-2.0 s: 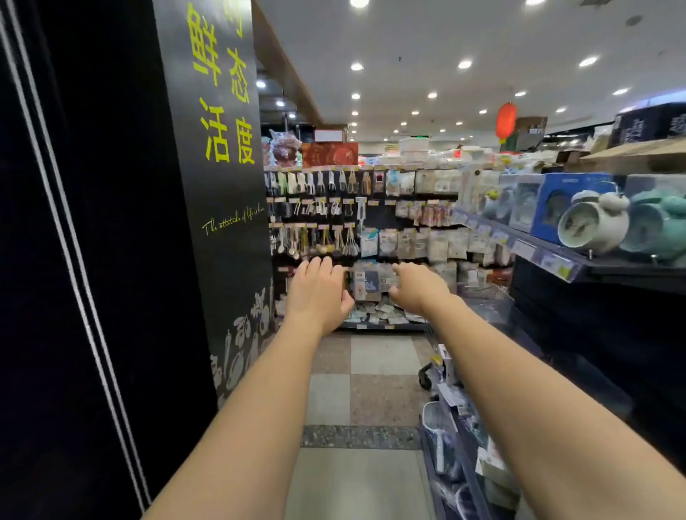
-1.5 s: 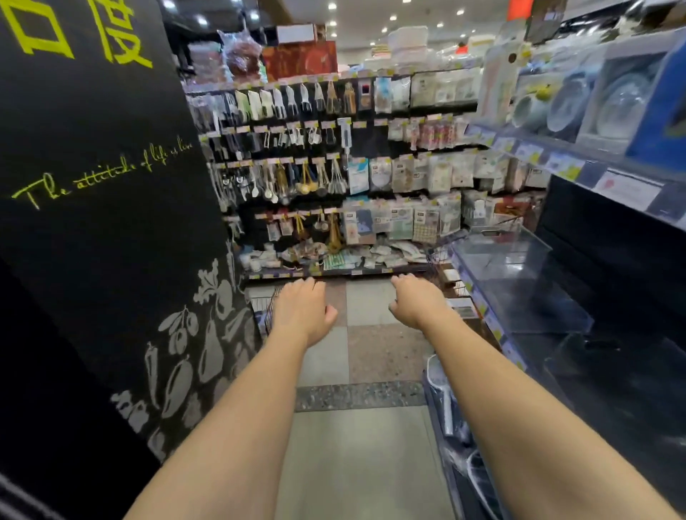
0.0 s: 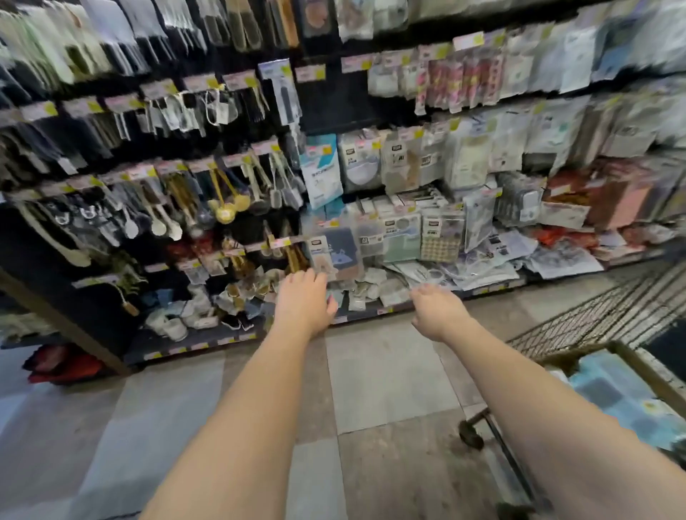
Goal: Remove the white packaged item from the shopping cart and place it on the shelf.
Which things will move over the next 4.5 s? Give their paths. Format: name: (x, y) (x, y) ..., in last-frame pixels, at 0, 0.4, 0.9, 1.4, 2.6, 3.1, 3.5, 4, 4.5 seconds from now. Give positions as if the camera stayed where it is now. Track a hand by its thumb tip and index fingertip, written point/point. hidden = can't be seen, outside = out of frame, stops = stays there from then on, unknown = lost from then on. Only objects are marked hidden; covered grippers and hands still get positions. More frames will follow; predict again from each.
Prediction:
white dishcloth pack: hidden hidden (546, 421) (546, 421) (546, 421) (546, 421) (546, 421) (548, 426) (589, 415)
left hand: (331, 296)/(320, 286) (390, 233)/(384, 225) (478, 208)/(476, 205) (620, 220)/(625, 220) (677, 329)/outside (642, 358)/(655, 375) (608, 389)/(617, 401) (572, 410)/(578, 424) (614, 408)/(619, 416)
right hand: (416, 312)/(414, 297) (444, 251)/(446, 239) (533, 239)/(548, 239) (650, 282)/(665, 293) (619, 350)/(612, 363) (585, 377)/(579, 387) (555, 395)/(556, 417) (542, 400)/(540, 421) (557, 400)/(555, 414)

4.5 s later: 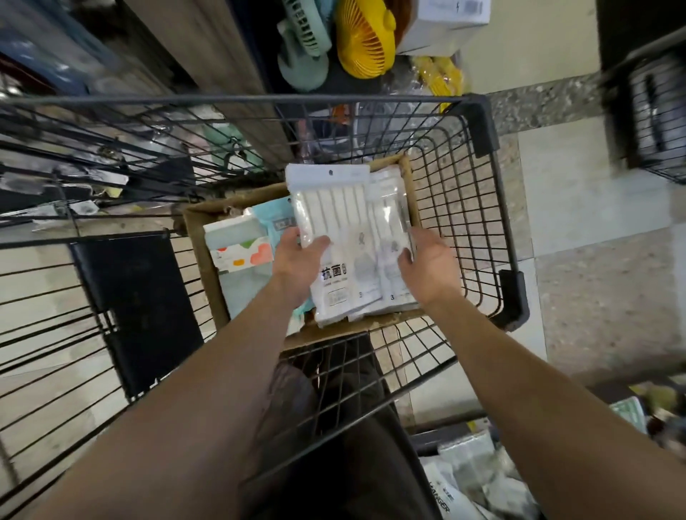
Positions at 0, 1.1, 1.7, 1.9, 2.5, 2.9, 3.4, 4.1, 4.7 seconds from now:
white dishcloth pack: (336, 242) (283, 258) (295, 253) (295, 251) (358, 223) (619, 130) outside hidden hidden
white dishcloth pack: (388, 238) (364, 249) (383, 243) (400, 245) (618, 239) outside outside hidden hidden
left hand: (327, 238)/(319, 229) (269, 260)/(262, 248) (275, 261)/(270, 247) (270, 260)/(264, 244) (322, 245)/(319, 204) (677, 149)/(676, 70) outside unknown
right hand: (404, 250)/(406, 233) (372, 257)/(401, 241) (389, 257)/(395, 241) (408, 255)/(413, 239) (624, 273)/(649, 237) outside outside unknown

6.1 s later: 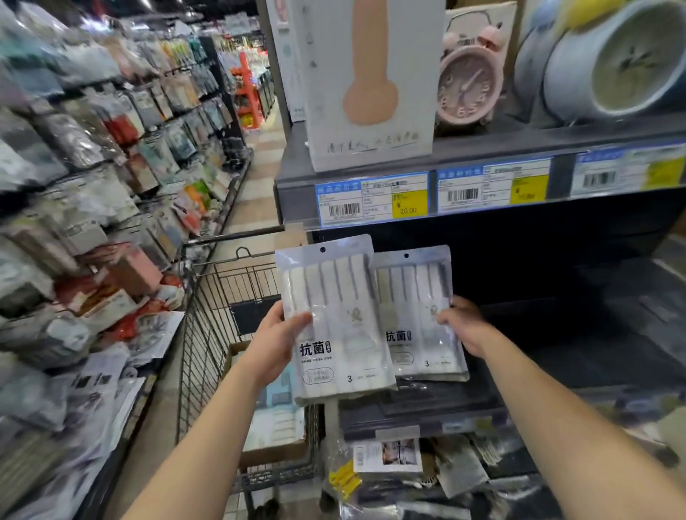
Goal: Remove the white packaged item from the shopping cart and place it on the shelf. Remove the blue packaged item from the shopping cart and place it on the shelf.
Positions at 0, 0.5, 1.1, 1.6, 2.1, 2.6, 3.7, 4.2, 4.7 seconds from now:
white dishcloth pack: (336, 318) (367, 308) (414, 308) (415, 320) (420, 337) (415, 347) stops
white dishcloth pack: (418, 314) (436, 316) (438, 380) (424, 318) (411, 262) stops
left hand: (312, 319)/(306, 304) (350, 310)/(338, 297) (396, 304)/(386, 301) (391, 305)/(382, 300) (399, 305)/(373, 289) (333, 337)/(313, 324) outside (26, 361)/(22, 357) (128, 301)/(134, 298)
right hand: (438, 323)/(434, 307) (442, 299)/(445, 272) (444, 303)/(446, 277) (438, 310)/(444, 296) (447, 306)/(451, 278) (367, 320)/(354, 292) (43, 444)/(50, 430) (78, 351)/(88, 345) (161, 304)/(171, 301)

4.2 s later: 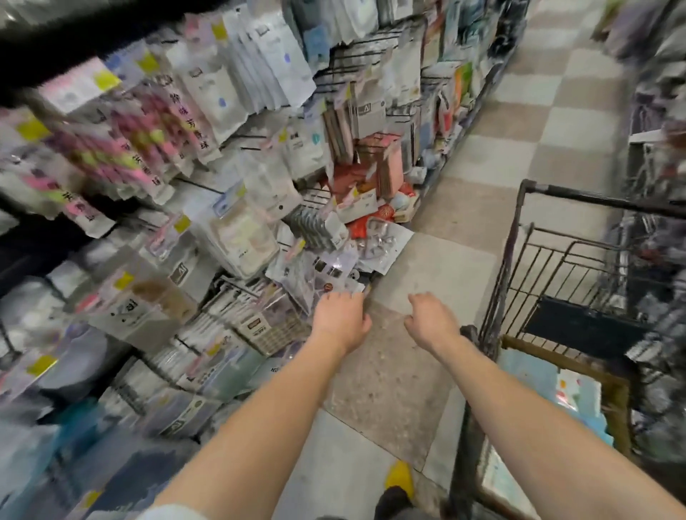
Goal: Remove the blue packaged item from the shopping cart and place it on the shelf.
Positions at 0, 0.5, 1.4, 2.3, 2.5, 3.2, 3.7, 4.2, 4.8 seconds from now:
white dishcloth pack with bold lettering: (506, 482) (506, 482) (506, 482) (532, 494) (530, 484) (551, 517) outside outside outside
white dishcloth pack with bold lettering: hidden hidden hidden hidden hidden (582, 470) (567, 487) (560, 481) (572, 472)
blue pack with grey cloth: (556, 436) (556, 436) (556, 436) (595, 440) (608, 434) (657, 438) stops
left hand: (366, 312)/(356, 299) (465, 266)/(463, 258) (580, 427)/(588, 419) (535, 430)/(543, 434) (539, 429)/(544, 434) (542, 468)/(550, 476) (545, 491)/(551, 479) (554, 494)/(556, 474) (574, 475)/(586, 474)
right hand: (409, 319)/(412, 308) (505, 290)/(512, 287) (594, 497)/(603, 507) (529, 484)/(538, 505) (546, 479)/(540, 509) outside outside outside outside

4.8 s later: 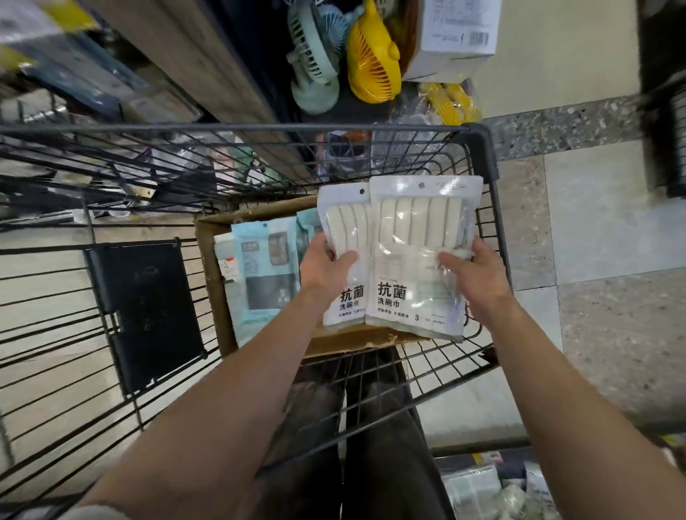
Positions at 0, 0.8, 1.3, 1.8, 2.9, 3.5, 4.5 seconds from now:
white dishcloth pack with bold lettering: (420, 255) (542, 292) outside outside hidden hidden hidden
white dishcloth pack with bold lettering: (348, 253) (331, 271) (623, 232) outside hidden hidden hidden
left hand: (353, 255)/(340, 240) (297, 275)/(279, 223) (644, 216)/(638, 153) outside unknown
right hand: (440, 258)/(441, 241) (584, 307)/(591, 266) outside outside unknown

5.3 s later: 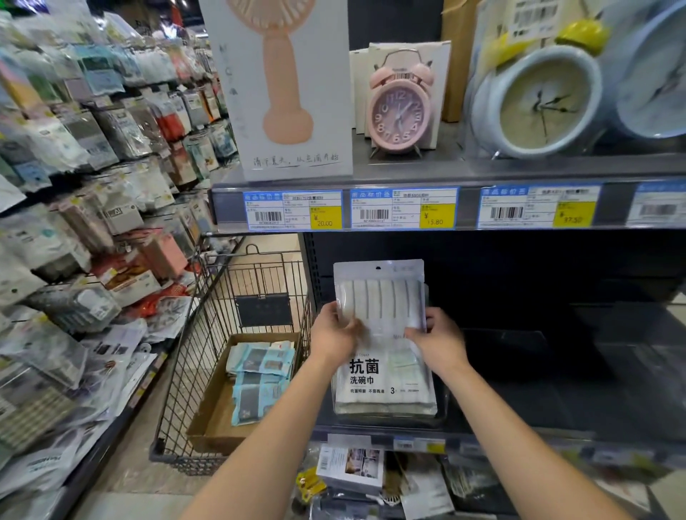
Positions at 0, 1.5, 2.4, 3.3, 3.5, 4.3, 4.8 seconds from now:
white dishcloth pack with bold lettering: (383, 333) (387, 344) (388, 343) (386, 343) (387, 345) stops
left hand: (359, 319)/(341, 305) (366, 324)/(353, 314) (358, 331)/(349, 304) (372, 329)/(360, 316) (368, 327)/(357, 327) (363, 339)/(356, 320) (363, 336)/(353, 316)

